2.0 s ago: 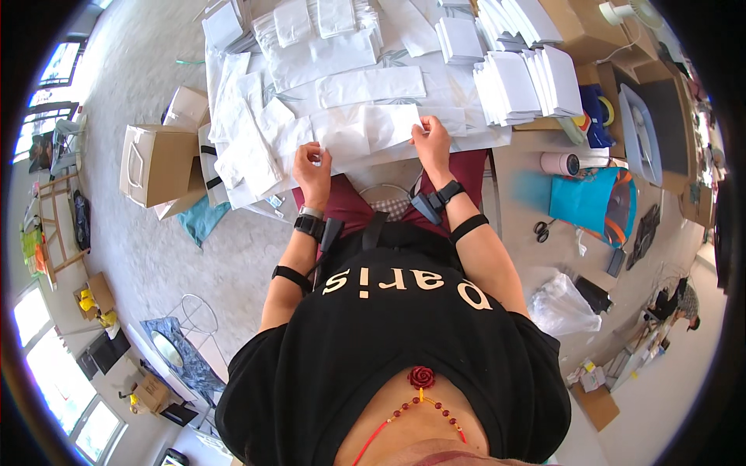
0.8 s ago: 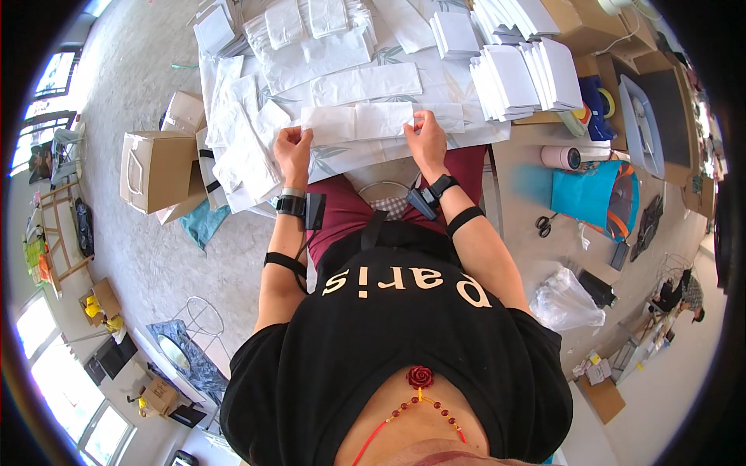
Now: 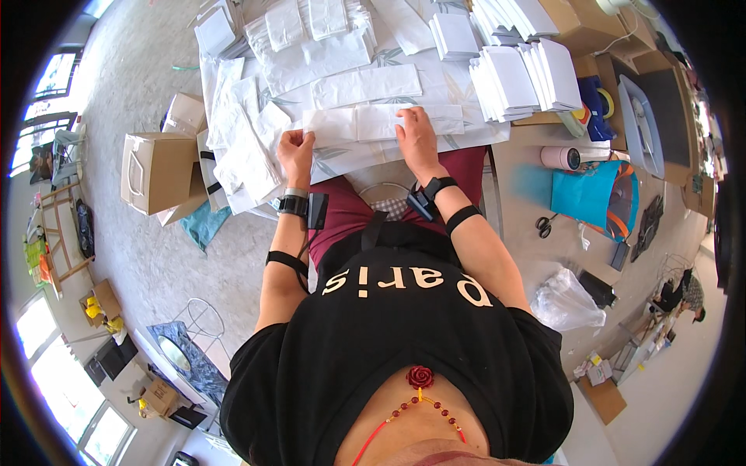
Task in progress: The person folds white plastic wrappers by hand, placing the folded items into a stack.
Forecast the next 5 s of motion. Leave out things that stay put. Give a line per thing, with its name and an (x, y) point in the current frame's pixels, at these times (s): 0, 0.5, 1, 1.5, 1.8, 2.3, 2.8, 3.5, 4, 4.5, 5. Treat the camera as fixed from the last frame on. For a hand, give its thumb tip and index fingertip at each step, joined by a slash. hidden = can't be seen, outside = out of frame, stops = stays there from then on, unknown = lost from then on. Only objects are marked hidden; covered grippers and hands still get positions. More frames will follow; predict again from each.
white plastic wrapper strip: (356, 122) (345, 124) (345, 126) (345, 126) (345, 126) (345, 126) (345, 126) (345, 126) (345, 126) (345, 126) (293, 145)
white plastic wrapper strip: (443, 119) (443, 119) (443, 119) (440, 116) (441, 117) (434, 115) (404, 115) (395, 119) (389, 119) (368, 131) (368, 131)
left hand: (310, 133)/(304, 134) (287, 140)/(272, 135) (403, 127)/(407, 111) (406, 129)/(407, 109) (407, 130)/(409, 109) (407, 130)/(410, 108) (384, 106)/(390, 108) (363, 120)/(357, 124) (363, 124)/(356, 128) (288, 140)/(265, 145) (291, 143)/(283, 146)
right hand: (398, 126)/(400, 113) (391, 131)/(389, 118) (452, 125)/(464, 118) (449, 119)/(454, 118) (448, 117)/(456, 112) (440, 114)/(455, 100) (401, 115)/(410, 96) (416, 119)/(417, 112) (409, 124)/(407, 111) stops

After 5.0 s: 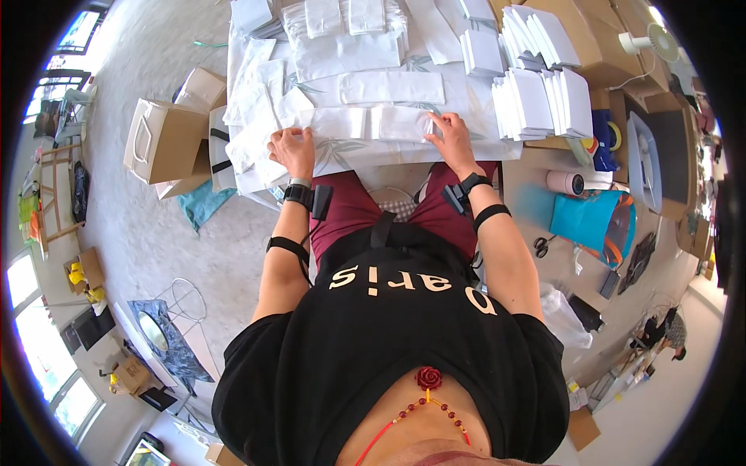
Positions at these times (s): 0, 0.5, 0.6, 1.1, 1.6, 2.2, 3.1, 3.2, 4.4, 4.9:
white plastic wrapper strip: (333, 123) (357, 124) (374, 113) (406, 106) (419, 123) (415, 124) (406, 120) (406, 120) (419, 123) (416, 123)
left hand: (308, 132)/(299, 134) (358, 109)/(344, 103) (384, 113)/(367, 95) (363, 137)/(338, 113) (361, 138)/(359, 128) (360, 138)/(357, 128) (352, 123)/(346, 123) (353, 123)/(347, 123) (398, 124)/(392, 114) (380, 126)/(376, 110)
right hand: (427, 136)/(429, 113) (383, 116)/(390, 105) (383, 107)/(387, 104) (452, 98)/(449, 95) (470, 122)/(468, 123) (470, 131)/(483, 118) (384, 131)/(382, 113) (384, 131)/(382, 113) (426, 124)/(436, 112) (428, 126)/(434, 112)

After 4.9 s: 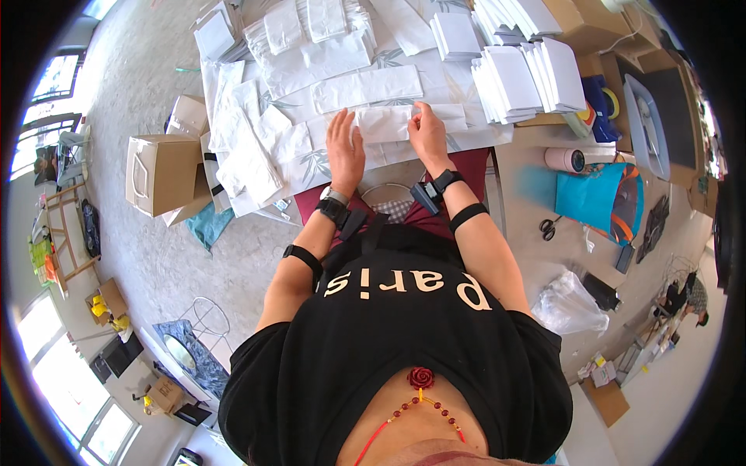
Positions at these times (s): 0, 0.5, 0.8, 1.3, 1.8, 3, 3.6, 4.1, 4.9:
white plastic wrapper strip: (394, 122) (434, 119) stops
white plastic wrapper strip: hidden hidden hidden (396, 83) (398, 88) (363, 117) (366, 124) (366, 124) (371, 118)
left hand: (360, 130)/(353, 114) (387, 151)/(377, 118) (381, 107)/(381, 98) (399, 90)/(395, 87) (388, 82)/(384, 80) (362, 117)/(359, 112) (369, 123)/(366, 117) (367, 125)/(364, 120) (356, 119)/(348, 114)
right hand: (412, 120)/(416, 105) (402, 121)/(399, 111) (391, 129)/(387, 124) (388, 131)/(385, 124) (389, 131)/(386, 125) (375, 121)/(375, 116) (377, 122)/(376, 118) (374, 121)/(375, 118) (388, 120)/(388, 114)

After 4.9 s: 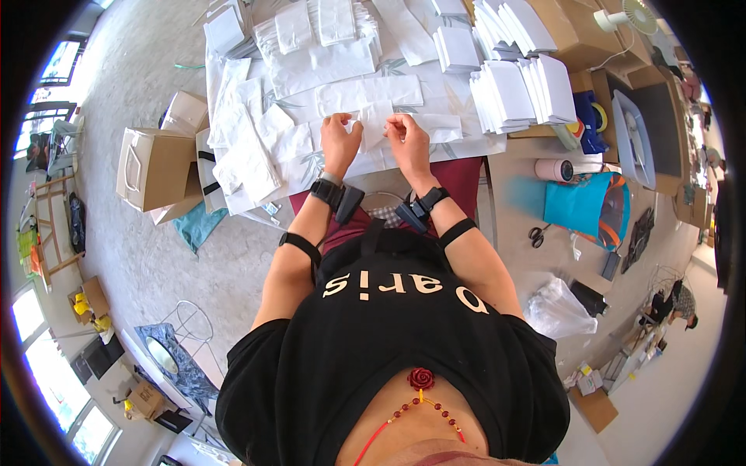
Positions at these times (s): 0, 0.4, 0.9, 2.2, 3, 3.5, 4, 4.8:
white plastic wrapper strip: (373, 123) (378, 122) (368, 130) (365, 130) (358, 127) (356, 129) (358, 127) (354, 132)
left hand: (358, 124)/(349, 119) (364, 113)/(359, 111) (365, 121)/(363, 116) (350, 120)/(348, 118) (361, 129)/(343, 115) (363, 139)/(353, 118) (352, 138)/(357, 120) (353, 133)/(352, 122)
right hand: (390, 125)/(389, 120) (394, 127)/(393, 122) (374, 123)/(375, 115) (380, 123)/(381, 120) (376, 129)/(376, 126) (371, 131)/(369, 129) (369, 125)/(365, 129) (360, 132)/(359, 135)

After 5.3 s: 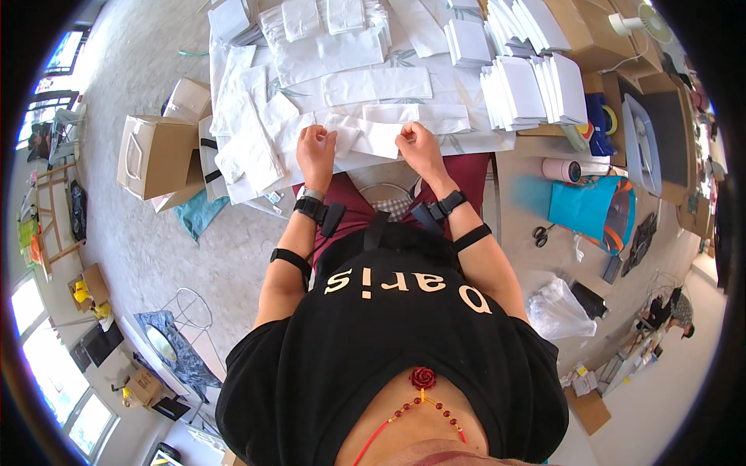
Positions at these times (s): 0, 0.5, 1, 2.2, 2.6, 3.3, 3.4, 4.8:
white plastic wrapper strip: (364, 136) (361, 134) (351, 125) (329, 120) (327, 121) (326, 123) (328, 123) (349, 122)
left hand: (332, 133)/(324, 133) (324, 132)/(316, 132) (280, 114)/(272, 116) (226, 121)/(215, 127) (217, 129)/(207, 134) (225, 127)/(214, 132) (229, 126)/(217, 128) (415, 130)/(416, 109)
right hand: (396, 137)/(400, 137) (402, 135)/(406, 133) (412, 117)/(415, 114) (418, 121)/(424, 107) (419, 124)/(427, 104) (415, 125)/(425, 104) (416, 125)/(427, 106) (461, 125)/(477, 117)

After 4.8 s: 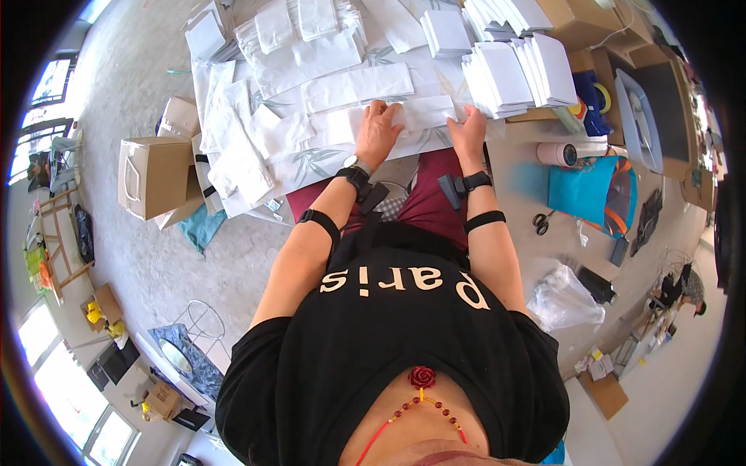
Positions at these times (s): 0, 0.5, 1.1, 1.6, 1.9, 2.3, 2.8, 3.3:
white plastic wrapper strip: (425, 112) (422, 113) (425, 115) (426, 121) (429, 119) (426, 118) (424, 116) (384, 121)
left hand: (401, 128)/(399, 106) (401, 127)/(399, 105) (402, 127)/(399, 104) (400, 139)/(398, 94) (399, 137)/(398, 90) (402, 137)/(397, 89) (403, 130)/(395, 91) (381, 108)/(379, 108)
right hand: (448, 118)/(464, 107) (440, 113)/(449, 112) (450, 111)/(461, 105) (446, 109)/(454, 100) (448, 110)/(456, 102) (449, 114)/(455, 100) (448, 114)/(456, 97) (376, 126)/(386, 93)

